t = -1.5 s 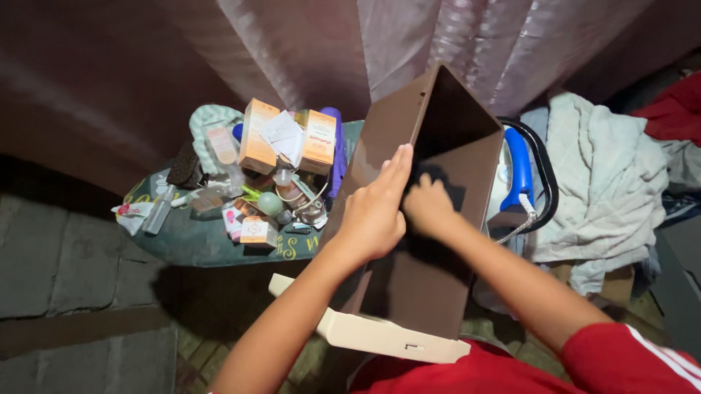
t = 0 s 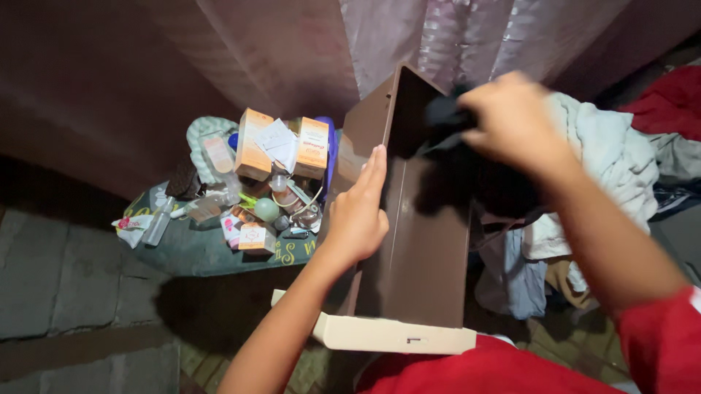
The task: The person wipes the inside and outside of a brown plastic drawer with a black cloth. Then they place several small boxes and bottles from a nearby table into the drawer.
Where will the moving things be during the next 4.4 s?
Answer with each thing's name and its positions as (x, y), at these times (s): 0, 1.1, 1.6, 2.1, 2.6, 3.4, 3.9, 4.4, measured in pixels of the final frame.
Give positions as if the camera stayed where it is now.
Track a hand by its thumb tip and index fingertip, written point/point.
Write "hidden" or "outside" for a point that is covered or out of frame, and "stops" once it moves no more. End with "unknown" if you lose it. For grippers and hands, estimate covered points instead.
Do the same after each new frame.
brown plastic drawer with cream front: (403, 224) (397, 218) (397, 217) (399, 212) (399, 208) (401, 214) stops
black cloth: (466, 153) (460, 200) (448, 225) (460, 181) (457, 230) (461, 184) (467, 161) (438, 263)
right hand: (471, 137)/(467, 109) (410, 231)/(405, 223) (410, 221)/(404, 211) (404, 193)/(400, 179) (413, 269)/(406, 255) (408, 211)/(410, 192) (421, 178)/(426, 165) (428, 254)/(416, 248)

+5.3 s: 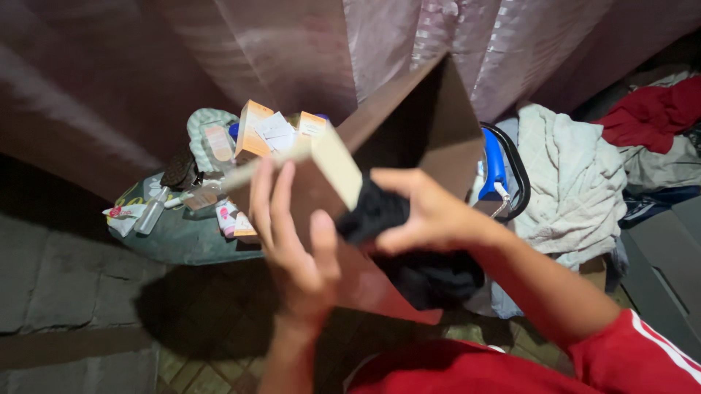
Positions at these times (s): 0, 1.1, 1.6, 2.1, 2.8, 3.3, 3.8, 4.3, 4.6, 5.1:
brown plastic drawer with cream front: (378, 186) (361, 101) (375, 104) (396, 121) (385, 115) (388, 108) (385, 118) (389, 120) stops
black cloth: (411, 250) (364, 95) (356, 93) (475, 146) (370, 183) (400, 192) (413, 210) (398, 215) (430, 225) (408, 233)
left hand: (326, 213)/(291, 165) (304, 150)/(305, 132) (338, 169)/(343, 161) (348, 147)/(343, 151) (336, 143)/(323, 134) (339, 145)/(330, 136) stops
right hand: (376, 248)/(362, 214) outside outside/(389, 1) (451, 125)/(469, 75) (356, 152)/(350, 134) (357, 204)/(353, 189) (377, 241)/(369, 241) (363, 197)/(364, 180) (371, 229)/(366, 219) (364, 213)/(363, 206)

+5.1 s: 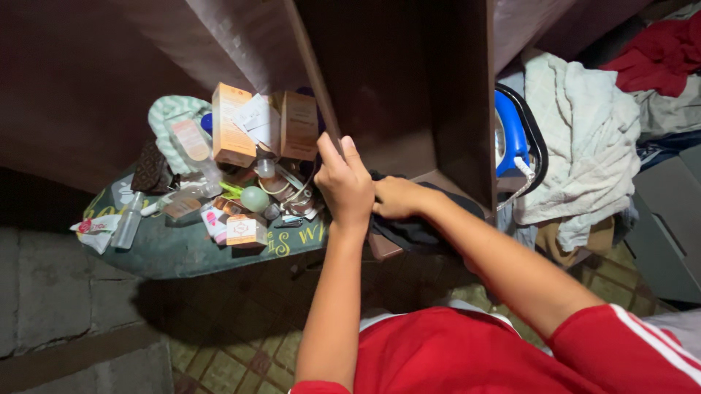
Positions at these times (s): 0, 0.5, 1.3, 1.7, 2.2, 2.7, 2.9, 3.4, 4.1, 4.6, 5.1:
black cloth: (422, 224) (435, 192) (419, 192) (395, 211) (428, 189) (429, 201) (428, 201) (406, 205) (440, 187) (423, 187) (424, 191)
right hand: (371, 207)/(368, 198) (415, 158)/(413, 146) (405, 167)/(422, 145) (367, 184)/(384, 163) (415, 158)/(420, 140) (408, 178)/(420, 158) (397, 186)/(409, 158) (364, 180)/(362, 175) (391, 177)/(396, 175) (349, 178)/(351, 155) (356, 178)/(356, 155)

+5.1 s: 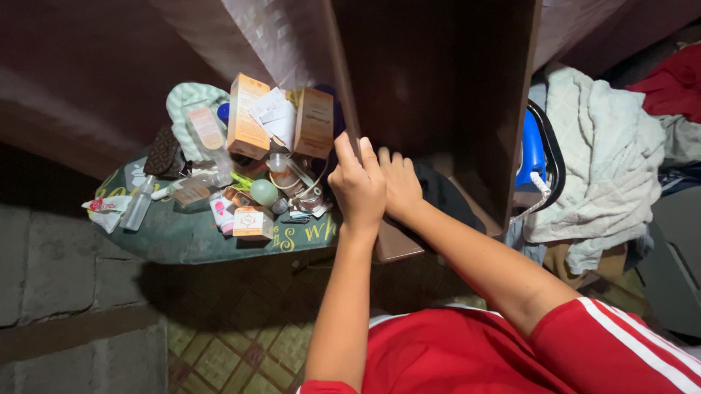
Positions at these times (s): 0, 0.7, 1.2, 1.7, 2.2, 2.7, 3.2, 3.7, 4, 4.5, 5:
brown plastic drawer with cream front: (429, 107) (424, 101) (423, 100) (424, 94) (417, 98) (420, 99) (423, 101) (423, 97) (420, 104) (414, 103) (415, 101)
black cloth: (440, 197) (438, 191) (439, 189) (445, 190) (444, 194) (446, 193) (443, 198) (446, 189) (458, 194) (439, 197) (437, 194)
right hand: (371, 178)/(373, 155) (372, 165)/(375, 156) (376, 177)/(373, 164) (366, 180)/(367, 163) (380, 205)/(370, 197) (382, 199)/(377, 182) (376, 173)/(376, 162) (379, 200)/(368, 181) (407, 193)/(407, 187) (368, 172)/(367, 164) (373, 203)/(364, 184)

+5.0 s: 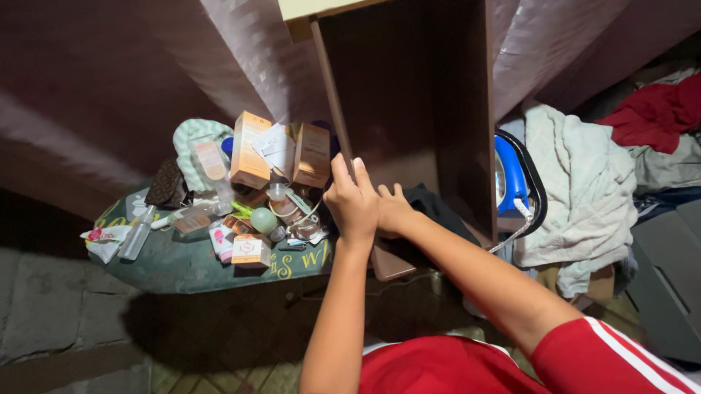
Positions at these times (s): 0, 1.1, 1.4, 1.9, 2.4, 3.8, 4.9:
black cloth: (429, 217) (426, 232) (424, 239) (313, 23) outside (474, 196) (375, 104)
right hand: (370, 226)/(361, 208) (398, 234)/(385, 210) (415, 227)/(396, 195) (337, 67)/(299, 30) (399, 54)/outside (505, 188)/(512, 151) (356, 94)/(360, 53)

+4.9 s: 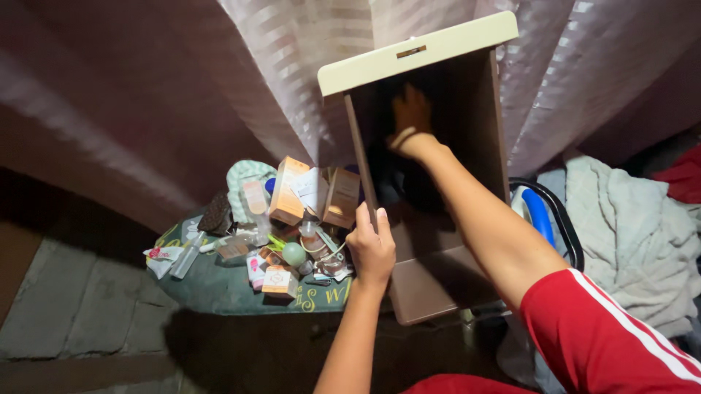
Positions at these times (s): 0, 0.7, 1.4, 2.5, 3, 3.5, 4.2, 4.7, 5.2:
brown plastic drawer with cream front: (429, 175) (429, 182) (426, 186) (434, 203) (468, 223) (453, 216) (435, 216) (441, 232) (439, 230)
black cloth: (407, 148) (420, 237) (426, 253) (543, 339) (596, 361) (512, 331) (463, 314) (473, 233) (433, 166)
left hand: (381, 209)/(370, 198) (380, 210)/(370, 198) (375, 211)/(364, 200) (377, 220)/(369, 211) (407, 237)/(412, 228) (398, 235)/(403, 226) (383, 215)/(405, 213) (389, 220)/(378, 196) (387, 223)/(377, 198)
right hand: (390, 137)/(396, 100) (410, 249)/(393, 225) (415, 280)/(402, 250) (566, 338)/(595, 306) (635, 337)/(671, 312) (517, 314)/(529, 277) (482, 294)/(507, 260) (423, 277)/(425, 227) (398, 168)/(389, 144)

